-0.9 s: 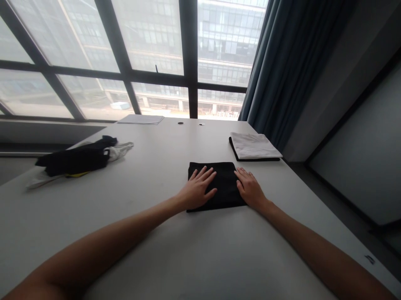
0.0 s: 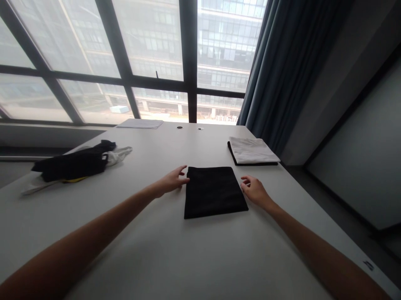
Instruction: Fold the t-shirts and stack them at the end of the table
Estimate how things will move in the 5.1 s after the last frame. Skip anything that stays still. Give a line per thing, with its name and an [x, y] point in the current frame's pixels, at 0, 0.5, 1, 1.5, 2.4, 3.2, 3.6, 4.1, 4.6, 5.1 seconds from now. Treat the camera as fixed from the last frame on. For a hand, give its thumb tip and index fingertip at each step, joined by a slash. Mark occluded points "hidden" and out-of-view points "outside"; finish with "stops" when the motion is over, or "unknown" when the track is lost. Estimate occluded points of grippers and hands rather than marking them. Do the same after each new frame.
folded black t-shirt: [214, 192] [213, 192] [216, 190] [241, 157] [253, 147] stops
left hand: [191, 178]/[188, 166] [193, 185]/[194, 176] [197, 180]/[196, 172] [223, 153]/[221, 141] [241, 144]/[238, 136] [234, 144]/[232, 138] [208, 156]/[209, 149] [180, 181]/[183, 173] stops
right hand: [241, 185]/[239, 179] [234, 189]/[235, 181] [235, 189]/[232, 177] [260, 159]/[259, 147] [267, 150]/[266, 144] [238, 156]/[239, 150] [211, 172]/[209, 164] [200, 184]/[199, 176] stops

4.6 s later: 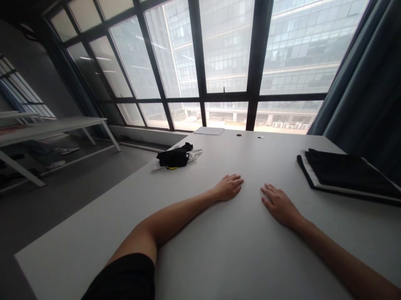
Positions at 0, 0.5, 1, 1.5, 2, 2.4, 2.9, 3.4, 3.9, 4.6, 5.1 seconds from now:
black t-shirt with yellow print: [174, 157] [174, 157] [174, 157] [173, 157] [174, 157] [193, 148] [219, 162] [241, 174] [246, 179] stops
left hand: [241, 187]/[245, 181] [241, 187]/[245, 181] [221, 168]/[222, 161] [189, 159]/[181, 151] [183, 156]/[182, 154] [196, 152]/[196, 148] [219, 165]/[217, 159] [234, 181]/[238, 170] [236, 185]/[242, 178] [235, 174]/[238, 173] [244, 188]/[252, 184]

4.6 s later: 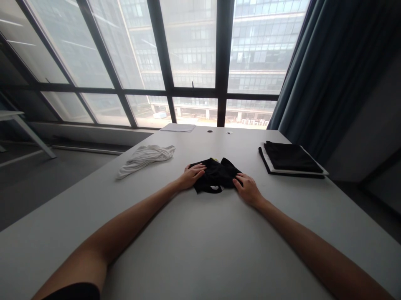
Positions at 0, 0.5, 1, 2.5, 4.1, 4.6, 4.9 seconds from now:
black t-shirt with yellow print: [215, 174] [215, 173] [214, 175] [216, 175] [201, 173] [207, 176] [208, 177]
left hand: [205, 171]/[208, 169] [213, 183]/[220, 178] [219, 197]/[228, 194] [188, 160]/[189, 161] [161, 154]/[163, 153] [190, 171]/[193, 163] [192, 174]/[189, 173]
right hand: [233, 179]/[233, 177] [238, 177]/[235, 169] [234, 189]/[227, 187] [234, 189]/[231, 191] [245, 181]/[241, 180] [232, 195]/[222, 186] [234, 184]/[234, 185]

